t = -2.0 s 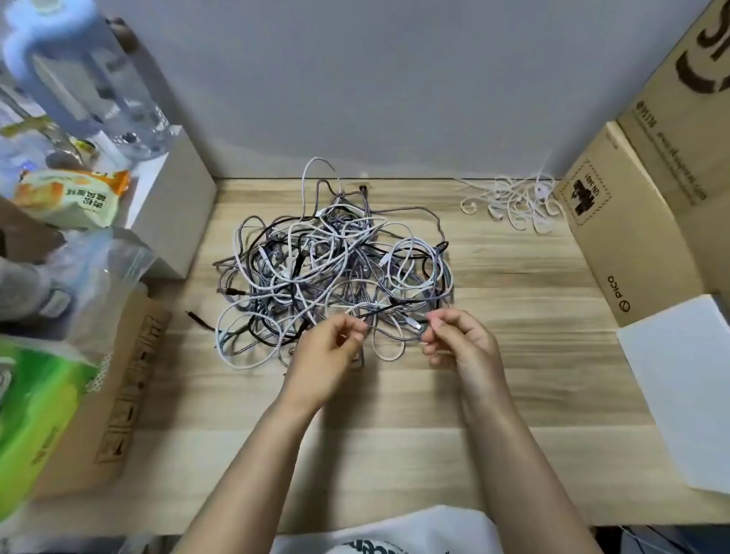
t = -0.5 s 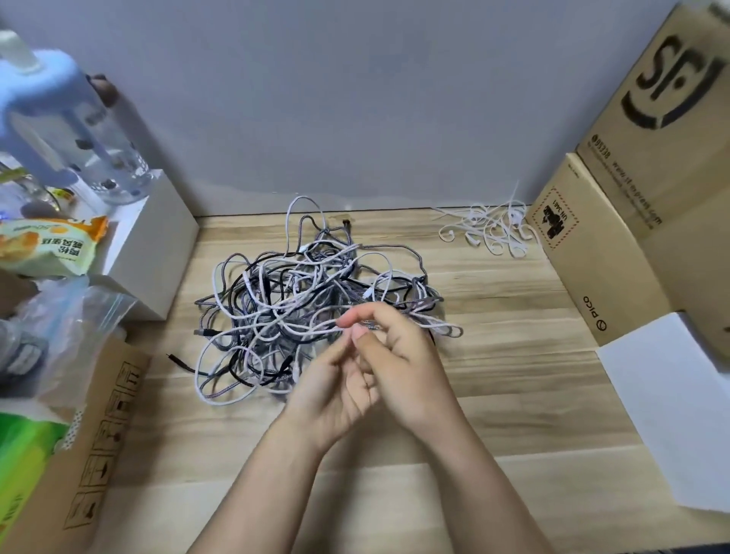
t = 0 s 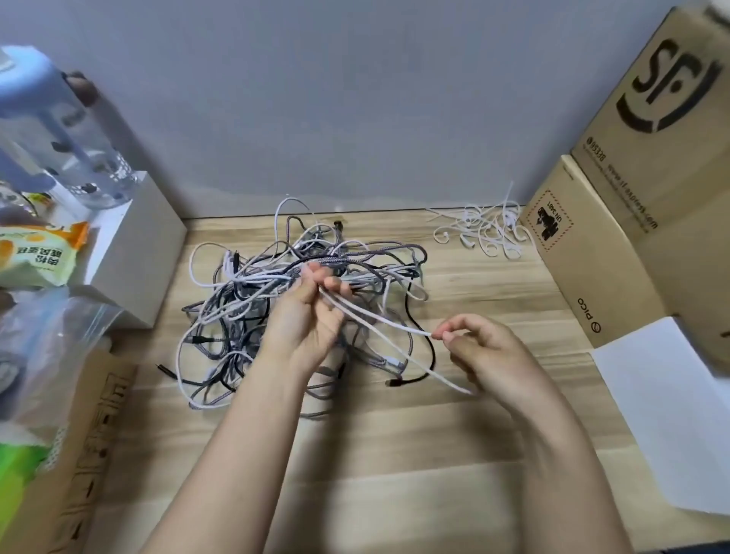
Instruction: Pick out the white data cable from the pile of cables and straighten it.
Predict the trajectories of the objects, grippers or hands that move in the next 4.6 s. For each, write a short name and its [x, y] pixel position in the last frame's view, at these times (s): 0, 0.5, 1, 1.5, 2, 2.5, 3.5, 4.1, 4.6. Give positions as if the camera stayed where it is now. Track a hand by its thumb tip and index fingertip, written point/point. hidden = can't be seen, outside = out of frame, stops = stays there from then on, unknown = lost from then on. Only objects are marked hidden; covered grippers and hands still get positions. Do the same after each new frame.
white data cable: [388, 326] [368, 346] [386, 340] [381, 342] [404, 344] [379, 341] [385, 352] [371, 353] [416, 305]
left hand: [318, 266]/[319, 264] [362, 315]/[385, 325] [329, 293]/[332, 295] [390, 311]/[413, 322] [304, 287]/[306, 291] [378, 313]/[402, 308] [344, 297]/[389, 302] [336, 294]/[350, 295] [292, 286]/[319, 292]
right hand: [439, 334]/[432, 340] [351, 338]/[351, 354] [409, 350]/[463, 406] [360, 332]/[357, 321] [434, 335]/[468, 403] [356, 332]/[398, 315] [377, 353]/[367, 312] [352, 309]/[366, 360] [427, 324]/[447, 329]

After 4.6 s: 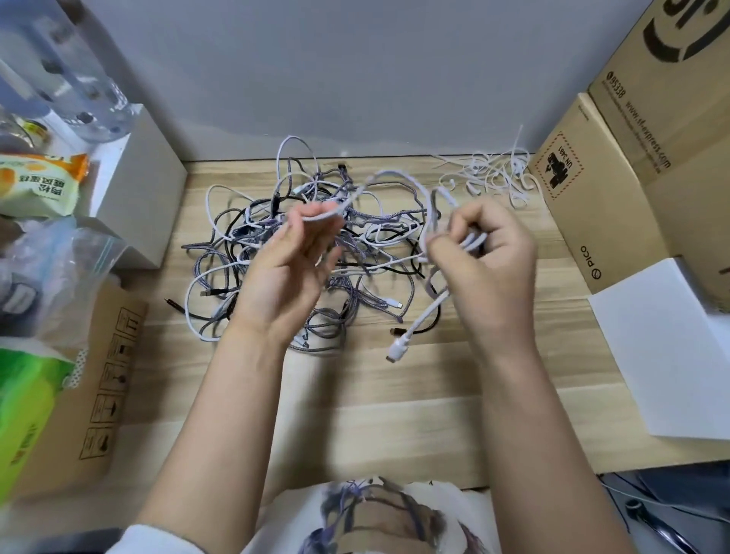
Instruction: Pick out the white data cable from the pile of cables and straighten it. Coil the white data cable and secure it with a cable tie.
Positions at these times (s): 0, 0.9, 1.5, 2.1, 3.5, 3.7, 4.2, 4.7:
white data cable: [424, 223] [408, 215] [368, 274] [372, 304] [442, 370] [441, 370] [452, 361] [433, 352]
left hand: [301, 208]/[328, 210] [284, 206]/[297, 213] [394, 237]/[398, 237] [327, 243]/[349, 251] [391, 393]/[402, 391] [417, 422]/[426, 399] [390, 347]/[406, 349] [370, 295]/[385, 312]
right hand: [435, 242]/[456, 242] [417, 229]/[453, 273] [355, 268]/[360, 281] [373, 255]/[391, 291] [417, 344]/[455, 365] [423, 357]/[426, 364] [423, 334]/[421, 341] [456, 302]/[435, 283]

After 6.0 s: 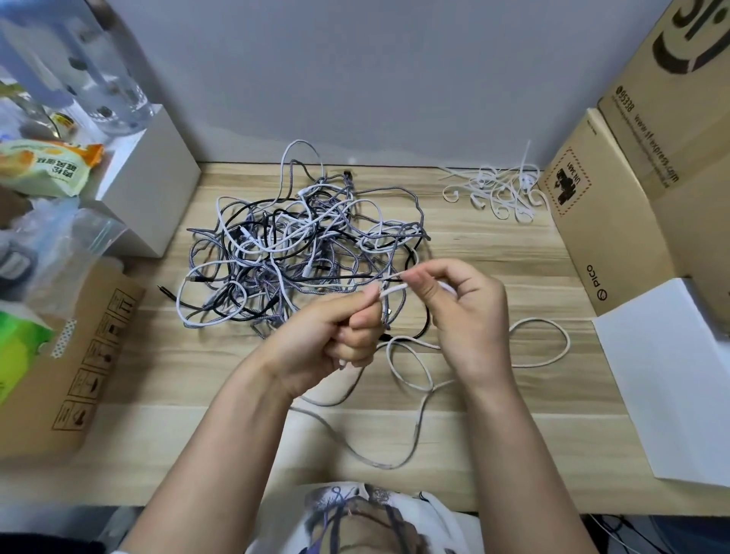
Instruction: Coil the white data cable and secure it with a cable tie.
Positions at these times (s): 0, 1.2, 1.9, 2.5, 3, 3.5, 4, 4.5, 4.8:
white data cable: [405, 354] [411, 361] [373, 331] [394, 353] [378, 329] [387, 328] [383, 310] [360, 297] [393, 351]
left hand: [389, 284]/[357, 321] [408, 322]/[393, 352] [376, 266]/[387, 236] [403, 289]/[399, 366] [376, 264]/[420, 239] [393, 300]/[398, 327] [396, 307]/[436, 345] [382, 263]/[381, 230] [408, 299]/[390, 399]
right hand: [399, 270]/[407, 276] [375, 343]/[398, 333] [356, 341]/[372, 368] [368, 347]/[393, 341] [374, 300]/[354, 315] [371, 338]/[379, 351] [397, 298]/[385, 324] [365, 347]/[379, 358] [370, 358]/[390, 367]

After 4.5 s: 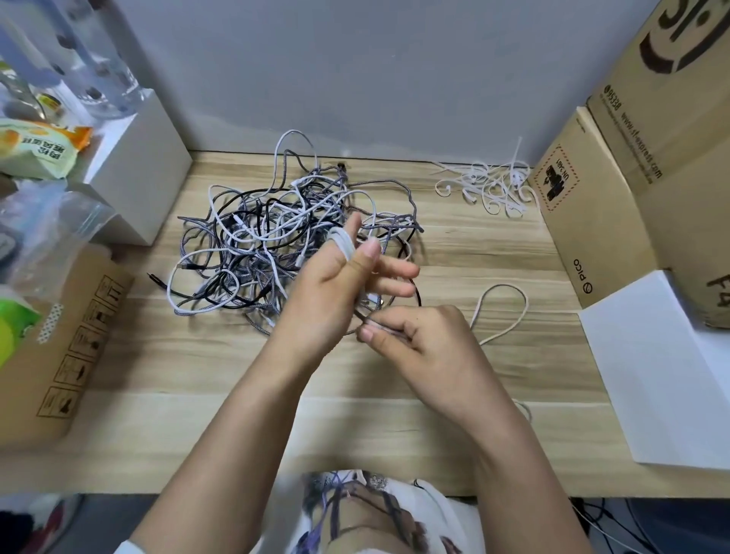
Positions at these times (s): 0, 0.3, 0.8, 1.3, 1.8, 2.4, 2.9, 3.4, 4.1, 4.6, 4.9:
white data cable: [356, 280] [387, 332] [358, 251] [351, 264] [377, 324] [346, 273] [381, 356] [358, 272] [347, 273] [325, 290] [328, 293]
left hand: [377, 246]/[376, 215] [403, 281]/[384, 378] [384, 239]/[452, 237] [390, 251]/[381, 218] [400, 296]/[398, 371] [346, 219]/[379, 217] [429, 308]/[408, 404] [363, 224]/[395, 249] [292, 223]/[344, 217] [283, 247]/[289, 270] [305, 248]/[324, 257]
right hand: [360, 328]/[373, 341] [366, 339]/[385, 346] [385, 282]/[374, 306] [374, 321]/[377, 329] [407, 293]/[409, 310] [378, 319]/[384, 328] [396, 337]/[405, 330] [390, 304]/[393, 335] [427, 313]/[448, 289] [517, 259]/[487, 273] [420, 297]/[421, 315]

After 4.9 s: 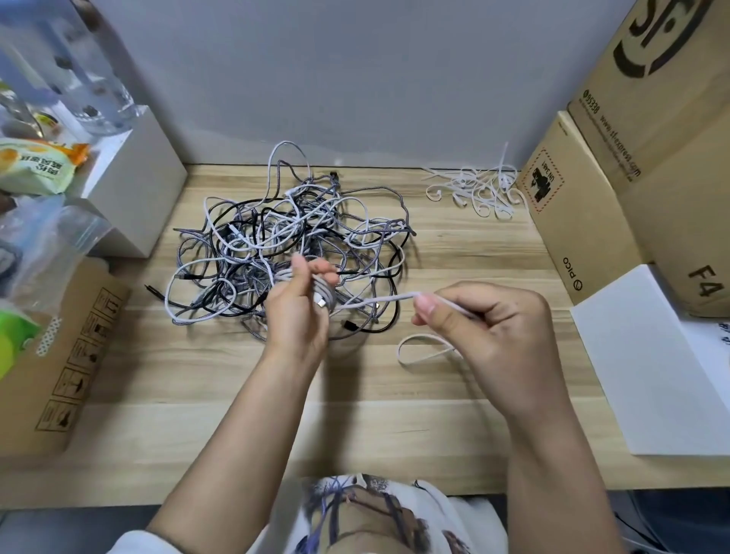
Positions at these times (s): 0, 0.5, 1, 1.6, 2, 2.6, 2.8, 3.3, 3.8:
white data cable: [323, 295] [386, 346] [368, 270] [386, 338] [362, 289] [363, 274] [389, 311] [361, 285] [368, 288]
left hand: [300, 254]/[319, 261] [397, 291]/[415, 397] [350, 212]/[396, 207] [408, 270]/[425, 363] [341, 236]/[409, 300] [386, 250]/[404, 267] [411, 287]/[404, 347] [358, 238]/[406, 290] [382, 249]/[402, 256]
right hand: [410, 293]/[412, 311] [462, 266]/[457, 284] [387, 305]/[380, 320] [393, 318]/[413, 333] [416, 283]/[418, 313] [371, 330]/[383, 339] [385, 332]/[395, 335] [412, 299]/[409, 327] [380, 342]/[407, 368]

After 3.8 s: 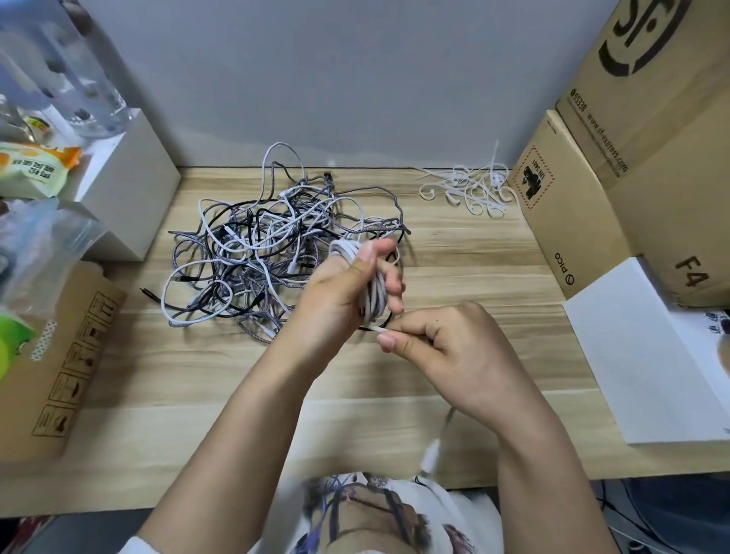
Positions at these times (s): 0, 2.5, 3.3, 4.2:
white data cable: [365, 283] [391, 327] [404, 292] [372, 189]
left hand: [378, 245]/[398, 252] [405, 258]/[378, 348] [396, 240]/[390, 321] [370, 185]/[383, 185]
right hand: [378, 336]/[405, 361] [365, 314]/[366, 324] [351, 272]/[376, 263] [389, 141]/[379, 160]

